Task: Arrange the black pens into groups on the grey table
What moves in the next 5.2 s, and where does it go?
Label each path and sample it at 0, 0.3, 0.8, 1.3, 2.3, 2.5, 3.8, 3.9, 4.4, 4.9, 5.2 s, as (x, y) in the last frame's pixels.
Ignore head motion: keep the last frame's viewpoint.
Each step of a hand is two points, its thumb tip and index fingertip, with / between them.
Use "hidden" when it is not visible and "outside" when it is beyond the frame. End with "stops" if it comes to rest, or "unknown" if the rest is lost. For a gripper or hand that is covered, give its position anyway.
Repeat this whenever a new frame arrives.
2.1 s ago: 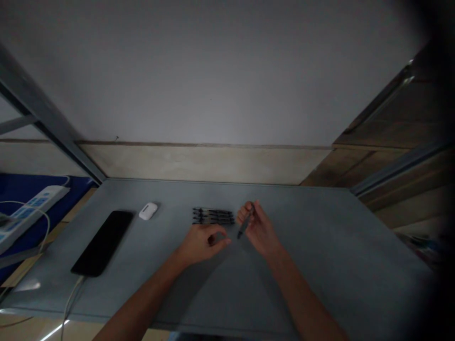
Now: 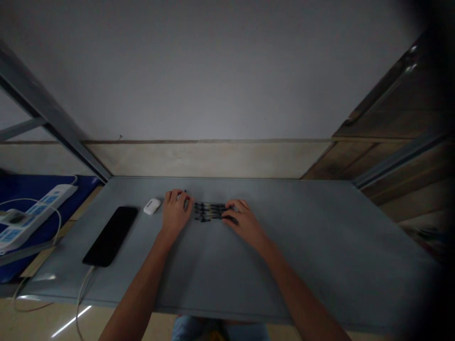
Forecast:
black pen: (218, 218) (216, 226) (220, 212) (220, 213) (222, 213) (224, 213) (225, 211) (231, 208) (248, 202) (240, 211) (231, 211)
left hand: (192, 199)/(191, 198) (215, 217)/(213, 213) (214, 215)/(215, 210) (215, 216)/(212, 215) (214, 214)/(213, 212) (215, 215)/(213, 213) (214, 214)/(213, 213) (213, 212)/(212, 211) (206, 205)/(207, 207) (211, 209)/(211, 209) (216, 216)/(215, 214)
right hand: (225, 219)/(222, 217) (224, 224)/(221, 221) (225, 216)/(220, 213) (223, 218)/(219, 217) (223, 215)/(220, 209) (225, 212)/(221, 213) (227, 212)/(224, 209) (231, 208)/(229, 202) (242, 199)/(242, 193) (239, 202)/(238, 201) (229, 207)/(231, 221)

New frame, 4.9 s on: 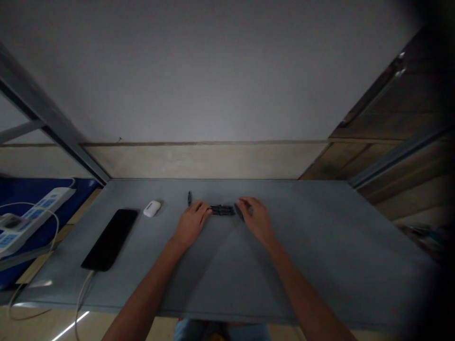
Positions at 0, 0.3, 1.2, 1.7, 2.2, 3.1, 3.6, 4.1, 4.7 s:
left hand: (211, 211)/(211, 211) (216, 217)/(215, 215) (209, 204)/(199, 211) (205, 205)/(198, 209) (205, 206)/(197, 210) (205, 207)/(197, 212) (204, 207)/(197, 211) (205, 209)/(198, 213) (205, 208)/(200, 214)
right hand: (239, 203)/(238, 202) (229, 209)/(231, 222) (232, 205)/(232, 215) (229, 209)/(228, 214) (230, 208)/(227, 216) (230, 207)/(228, 219) (230, 207)/(228, 219) (229, 208)/(227, 217) (229, 208)/(227, 214)

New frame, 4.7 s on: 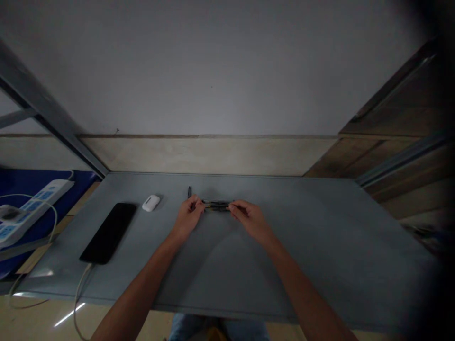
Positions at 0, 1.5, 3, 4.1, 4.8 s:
left hand: (205, 204)/(199, 210) (205, 206)/(202, 212) (206, 206)/(203, 212) (219, 213)/(210, 222) (218, 213)/(217, 217)
right hand: (230, 205)/(228, 211) (232, 205)/(233, 218) (234, 202)/(236, 221) (236, 200)/(237, 210) (243, 197)/(244, 209)

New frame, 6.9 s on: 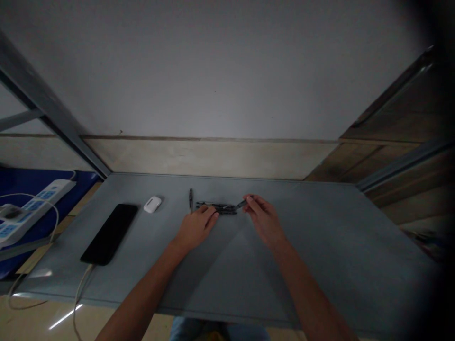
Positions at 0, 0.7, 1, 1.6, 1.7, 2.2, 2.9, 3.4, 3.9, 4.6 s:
black pen: (243, 203) (235, 206) (226, 212) (225, 213) (224, 214) (225, 214) (223, 219) stops
left hand: (218, 215)/(216, 215) (219, 217)/(218, 217) (220, 219)/(218, 218) stops
right hand: (248, 198)/(245, 199) (246, 199)/(242, 200) (232, 208)/(228, 208) (230, 211)/(229, 217) (230, 210)/(232, 222) (230, 212)/(228, 213) (226, 215)/(230, 229) (227, 213)/(233, 228) (226, 216)/(228, 225) (227, 216)/(227, 222)

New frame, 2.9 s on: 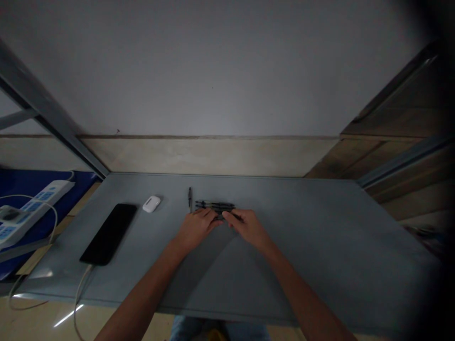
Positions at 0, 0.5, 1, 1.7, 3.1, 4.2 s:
black pen: (222, 218) (222, 219) (222, 216) (222, 215) (252, 204) (276, 203)
left hand: (221, 222)/(217, 218) (222, 221)/(220, 217) (220, 219)/(219, 219) (221, 219)/(217, 218) (216, 209)/(216, 205) (215, 210)/(214, 207)
right hand: (225, 213)/(230, 227) (226, 212)/(232, 227) (225, 214)/(228, 223) (226, 215)/(226, 221) (257, 192)/(249, 196) (282, 190)/(264, 194)

